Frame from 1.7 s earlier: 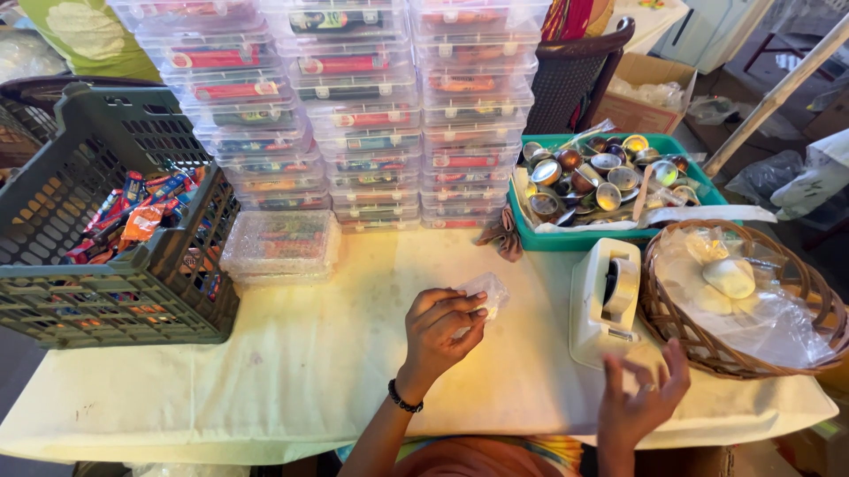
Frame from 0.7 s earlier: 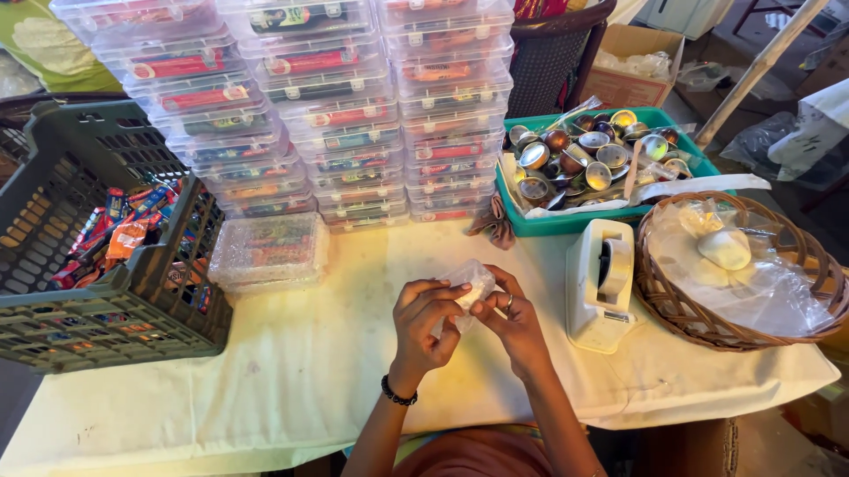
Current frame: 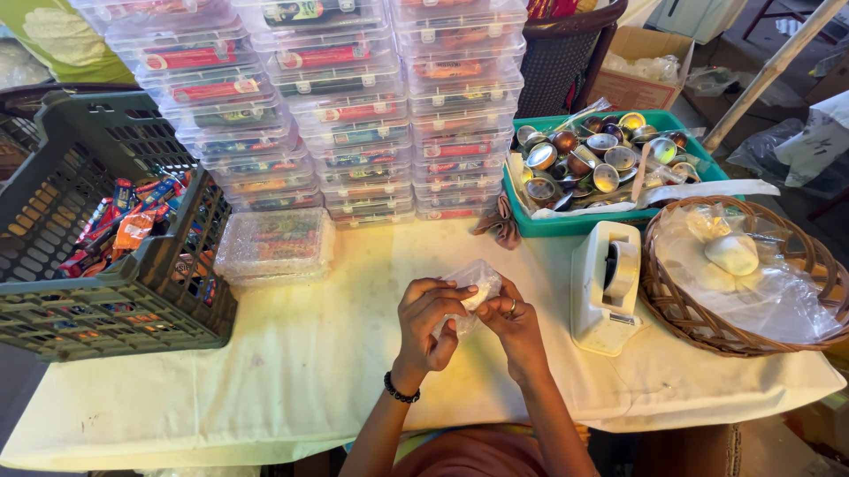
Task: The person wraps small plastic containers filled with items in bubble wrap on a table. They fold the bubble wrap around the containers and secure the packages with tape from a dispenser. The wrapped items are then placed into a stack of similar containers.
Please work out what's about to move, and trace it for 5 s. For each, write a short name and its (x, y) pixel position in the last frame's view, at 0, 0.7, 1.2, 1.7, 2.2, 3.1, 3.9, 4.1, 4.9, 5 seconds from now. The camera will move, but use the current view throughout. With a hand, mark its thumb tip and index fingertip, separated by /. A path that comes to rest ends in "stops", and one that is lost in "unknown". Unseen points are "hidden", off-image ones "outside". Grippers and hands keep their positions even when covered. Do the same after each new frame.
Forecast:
bubble-wrapped filled plastic container: (471, 290) (484, 291) (496, 292) (484, 291) (434, 293) (400, 289) (243, 253) (242, 254) (209, 251) (211, 252)
left hand: (455, 320)/(462, 312) (470, 309)/(463, 304) (479, 313)/(470, 301) (489, 313)/(474, 295) (456, 277)/(435, 268) (390, 251)/(378, 227) (351, 251)/(352, 228) (334, 256)/(339, 231) (310, 253)/(326, 249) (308, 257)/(328, 245)
right hand: (480, 308)/(475, 310) (482, 315)/(478, 312) (491, 320)/(488, 320) (491, 311)/(497, 303) (475, 267)/(498, 256) (451, 259)/(436, 252) (429, 284)/(423, 281) (425, 290)/(420, 287) (430, 296)/(423, 291) (431, 296)/(423, 292)

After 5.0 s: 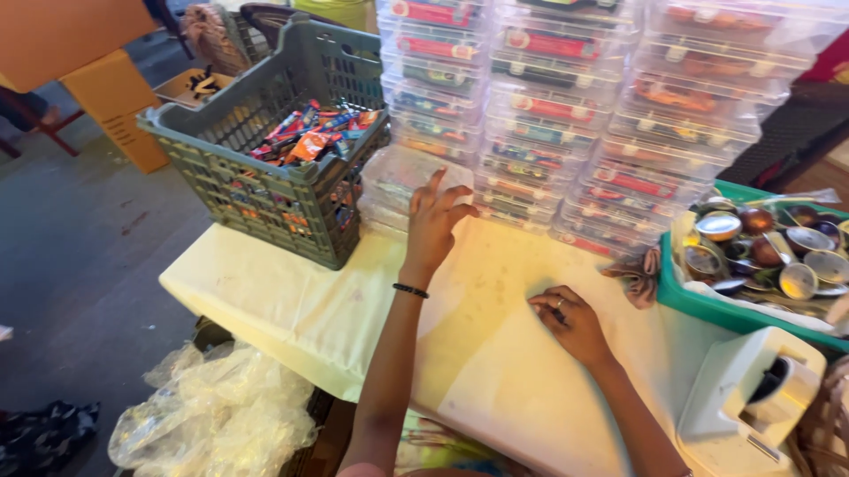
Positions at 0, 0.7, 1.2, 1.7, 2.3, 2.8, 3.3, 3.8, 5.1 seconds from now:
bubble-wrapped filled plastic container: (414, 179) (357, 182) stops
empty clear plastic container: hidden hidden (200, 375) (200, 375) (191, 355) (399, 418) (656, 270) hidden hidden
left hand: (449, 220)/(473, 217) (186, 322)/(180, 309) (251, 391)/(241, 380) (151, 359)/(147, 347) (182, 363)/(157, 351) (375, 429)/(389, 380) unknown
right hand: (539, 310)/(534, 303) (540, 302)/(535, 294) (538, 305)/(533, 297) (540, 306)/(534, 298) (538, 308)/(532, 299) (489, 408)/(473, 358) (640, 321)/(624, 272) (515, 327)/(486, 324) (296, 315)/(293, 313)

